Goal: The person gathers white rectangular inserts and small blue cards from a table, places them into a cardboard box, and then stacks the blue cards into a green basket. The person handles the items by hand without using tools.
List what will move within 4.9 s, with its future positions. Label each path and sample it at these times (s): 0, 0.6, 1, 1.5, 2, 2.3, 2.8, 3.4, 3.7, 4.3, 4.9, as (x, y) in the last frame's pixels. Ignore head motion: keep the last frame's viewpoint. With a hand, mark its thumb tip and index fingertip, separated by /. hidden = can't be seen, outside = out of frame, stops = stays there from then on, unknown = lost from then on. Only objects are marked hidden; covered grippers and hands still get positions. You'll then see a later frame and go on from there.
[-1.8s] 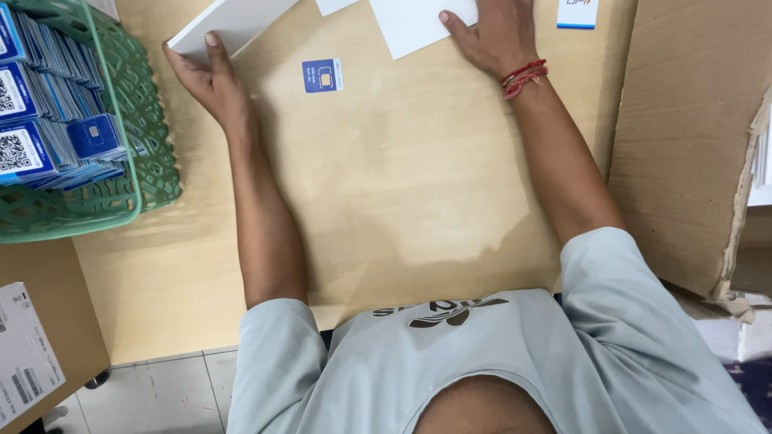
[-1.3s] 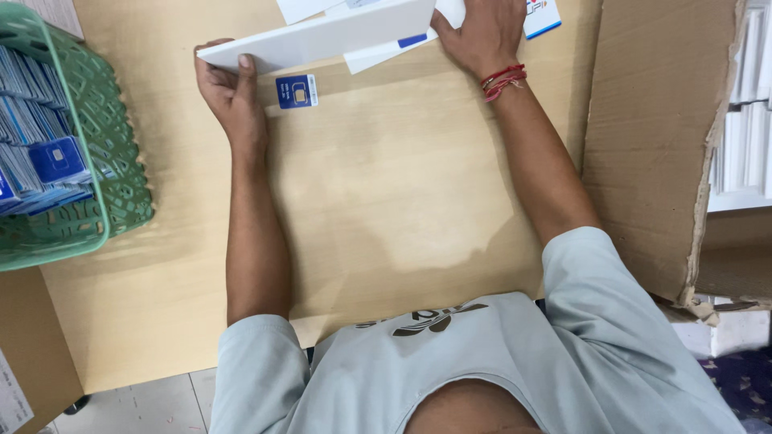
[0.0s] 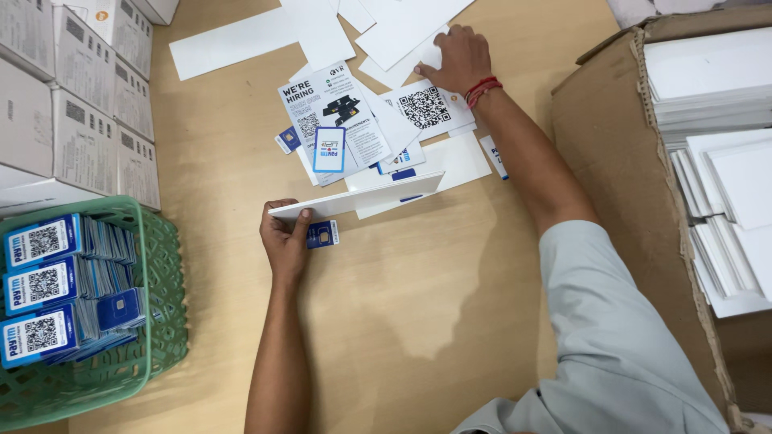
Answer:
stack of white inserts: (357, 198) (357, 194) (360, 197) (362, 198) (363, 197) (361, 195) (363, 202) (371, 208) (371, 208) (368, 212) (372, 204)
white insert with QR code: (425, 108) (425, 172) stops
white rectangular insert: hidden (373, 73) (378, 73) (386, 73) (380, 72) (400, 76) (380, 154) hidden hidden hidden hidden
white rectangular insert: hidden hidden hidden hidden hidden hidden (400, 89) (404, 78) (402, 71) (362, 91) hidden
left hand: (308, 208)/(297, 207) (306, 205)/(296, 206) (308, 207)/(298, 206) (309, 207)/(299, 207) (309, 205)/(299, 207) (309, 204)/(297, 205) (321, 212)/(286, 199) (330, 216)/(308, 216) (331, 217)/(308, 219) (323, 217)/(271, 190) (321, 211)/(307, 214)
right hand: (417, 74)/(443, 46) (377, 94)/(407, 67) (397, 103)/(388, 38) (394, 106)/(412, 70) (396, 90)/(407, 81) (405, 77)/(399, 66) (374, 144)/(361, 134) (391, 111)/(422, 74) (397, 111)/(430, 88) (410, 107)/(410, 99) (380, 75)/(390, 49)

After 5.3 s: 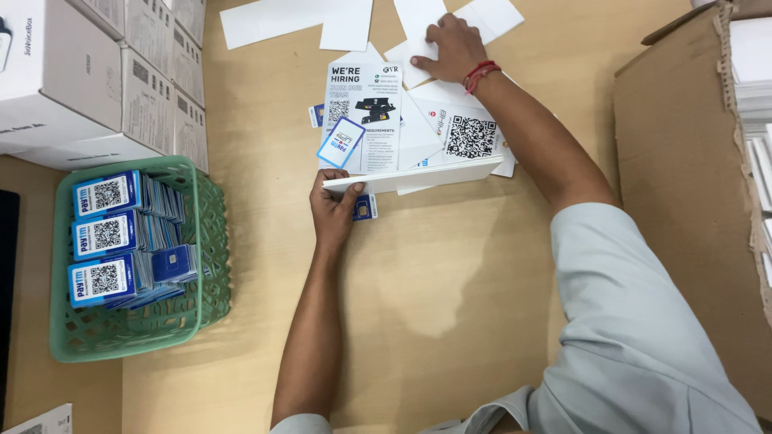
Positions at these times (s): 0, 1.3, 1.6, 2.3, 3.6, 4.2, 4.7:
stack of white inserts: (413, 176) (415, 180) (414, 181) (413, 186) (396, 187) (415, 185) (356, 140)
white rectangular insert: (416, 58) (499, 79) (495, 87) (491, 114) hidden hidden hidden
left hand: (361, 180)/(347, 182) (365, 178)/(350, 180) (364, 179)/(351, 181) (365, 177)/(350, 173) (382, 192)/(345, 163) (373, 186)/(348, 174) (315, 173)/(279, 172)
right hand: (420, 63)/(436, 43) (519, 103)/(520, 54) (513, 110)/(520, 69) (509, 137)/(508, 90) (425, 206)/(417, 176) (509, 142)/(516, 118) (481, 189)/(491, 142)

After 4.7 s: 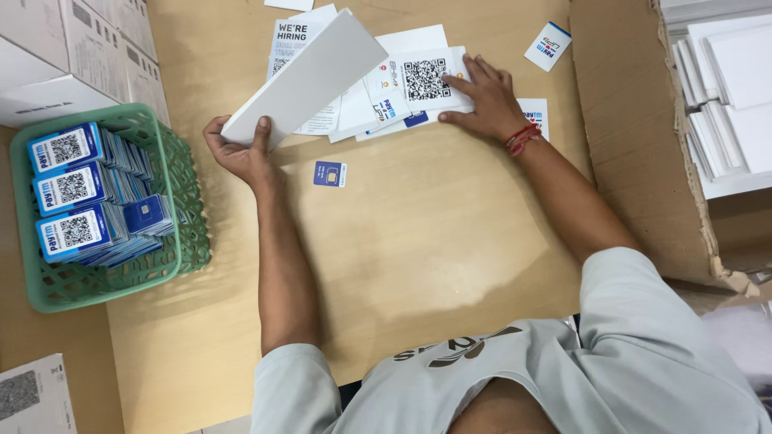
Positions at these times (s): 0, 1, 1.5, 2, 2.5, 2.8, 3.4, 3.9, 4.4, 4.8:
stack of white inserts: (306, 80) (324, 87) (355, 117) (364, 122) (363, 124) (363, 125) (362, 122) (365, 130) stops
white insert with QR code: (425, 80) (456, 49) (365, 95) hidden hidden hidden hidden hidden hidden hidden
blue SIM card: (416, 119) (416, 119) (416, 119) (416, 119) (416, 119) (416, 119) (416, 119) (416, 119) (416, 119) (416, 98)
white rectangular insert: hidden hidden (385, 34) (376, 23) (370, 14) (372, 19) (382, 6) hidden hidden hidden
white rectangular insert: (404, 125) (404, 125) (404, 125) (404, 125) (404, 125) (404, 125) (404, 125) (404, 125) (399, 105) (397, 101)
left hand: (268, 118)/(230, 120) (285, 120)/(248, 117) (327, 132)/(264, 98) (332, 133)/(290, 124) (330, 130)/(290, 117) (331, 130)/(291, 115) (330, 129)/(291, 114) (337, 131)/(289, 106) (338, 133)/(296, 119) (337, 130)/(295, 116)
right hand: (441, 124)/(447, 75) (464, 71)/(491, 32) (433, 79)/(426, 81) unknown

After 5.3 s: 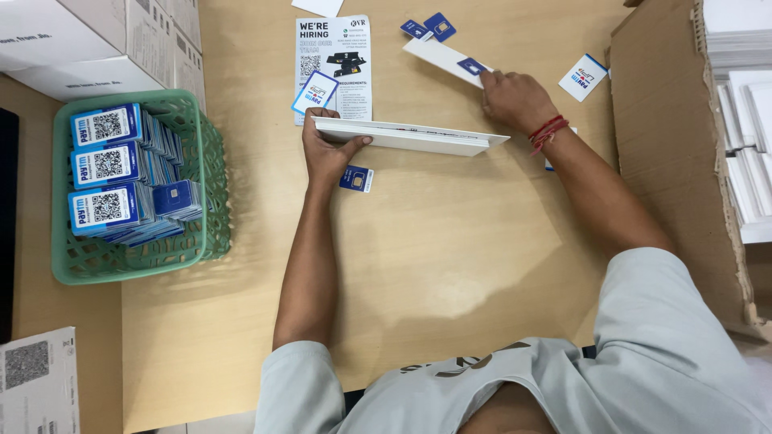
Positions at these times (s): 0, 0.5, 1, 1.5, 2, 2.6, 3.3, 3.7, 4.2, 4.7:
blue SIM card: (473, 68) (477, 51) stops
blue SIM card: (416, 30) (426, 108) stops
white rectangular insert: (449, 60) (441, 78) hidden hidden hidden hidden hidden hidden hidden hidden
bunch of white inserts: hidden hidden hidden outside outside (394, 24) (410, 47) (404, 63) (402, 20) (452, 35)
right hand: (490, 91)/(495, 83) (479, 79)/(487, 77) (412, 101)/(406, 108) outside outside (397, 65)/outside (400, 59)/outside (407, 58)/(414, 27) (422, 6)/outside (508, 6)/outside

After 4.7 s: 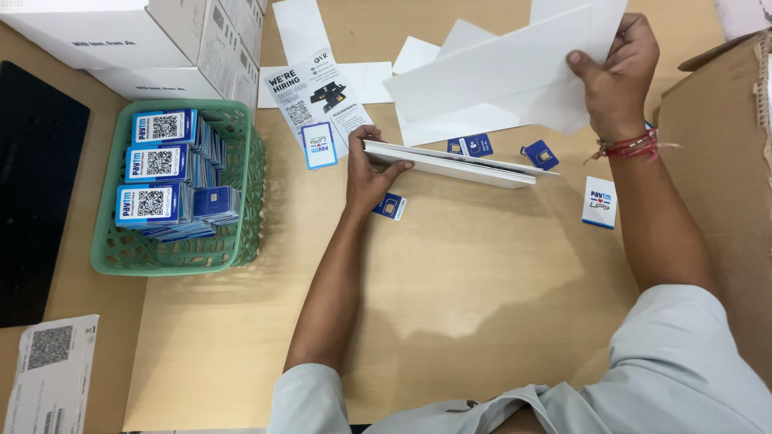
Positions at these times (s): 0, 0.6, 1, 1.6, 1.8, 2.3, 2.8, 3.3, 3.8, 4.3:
bunch of white inserts: (507, 75) (520, 101) (487, 123) (477, 124) (477, 124) (457, 122) (451, 126) (446, 106) (441, 109) (440, 106)
left hand: (412, 164)/(373, 130) (404, 154)/(374, 134) (405, 154)/(371, 132) (405, 157)/(383, 137) (405, 160)/(384, 141) (409, 166)/(371, 128) (420, 173)/(392, 144) (416, 165)/(388, 138) stops
right hand: (569, 55)/(596, 29) (537, 119)/(536, 104) (514, 117)/(509, 97) (531, 160)/(555, 127) (535, 170)/(581, 118) (501, 196)/(518, 133) (547, 112)/(523, 81) (465, 149)/(475, 79) (474, 149)/(483, 96) (477, 155)/(486, 107)

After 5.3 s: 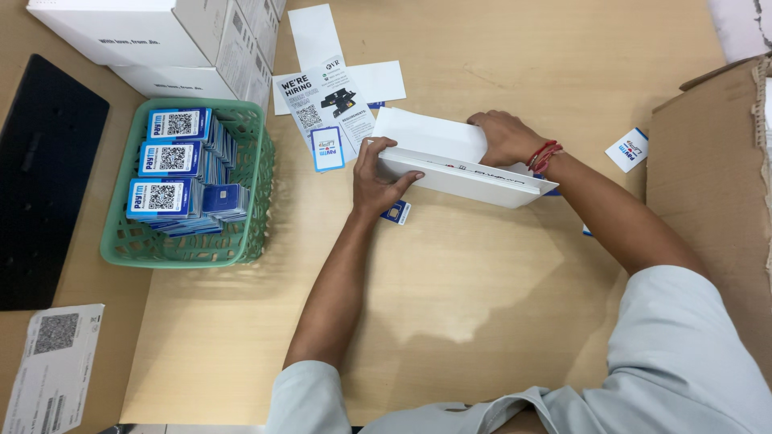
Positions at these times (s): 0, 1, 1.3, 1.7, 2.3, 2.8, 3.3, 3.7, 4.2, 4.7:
stack of white inserts: (461, 178) (464, 172) (458, 175) (451, 178) (463, 177) (463, 179) (465, 179) (465, 179) (458, 172) (448, 167)
"We're hiring" flyer: (327, 110) (327, 110) (327, 110) (321, 97) (352, 92) (446, 74) (456, 95) (437, 100) stops
bunch of white inserts: (432, 133) (449, 148) hidden hidden hidden hidden hidden hidden hidden hidden
white rectangular insert: (343, 86) (343, 86) (343, 86) (336, 80) (362, 109) (454, 80) (461, 89) (526, 32) (452, 155) hidden
left hand: (422, 174)/(394, 142) (426, 172)/(393, 140) (421, 173)/(389, 136) (426, 174)/(393, 141) (429, 176)/(394, 145) (429, 179)/(395, 146) (429, 178)/(395, 146) (428, 178)/(396, 146) (425, 172)/(368, 123) (415, 168)/(373, 132)
right hand: (476, 169)/(473, 125) (480, 159)/(475, 155) (432, 120)/(436, 127) (345, 124)/(345, 54) (375, 122)/(383, 90) (479, 79)/(485, 52) (478, 93)/(483, 98) (540, 41)/(535, 23) (471, 156)/(454, 152) (342, 90)/(331, 67)

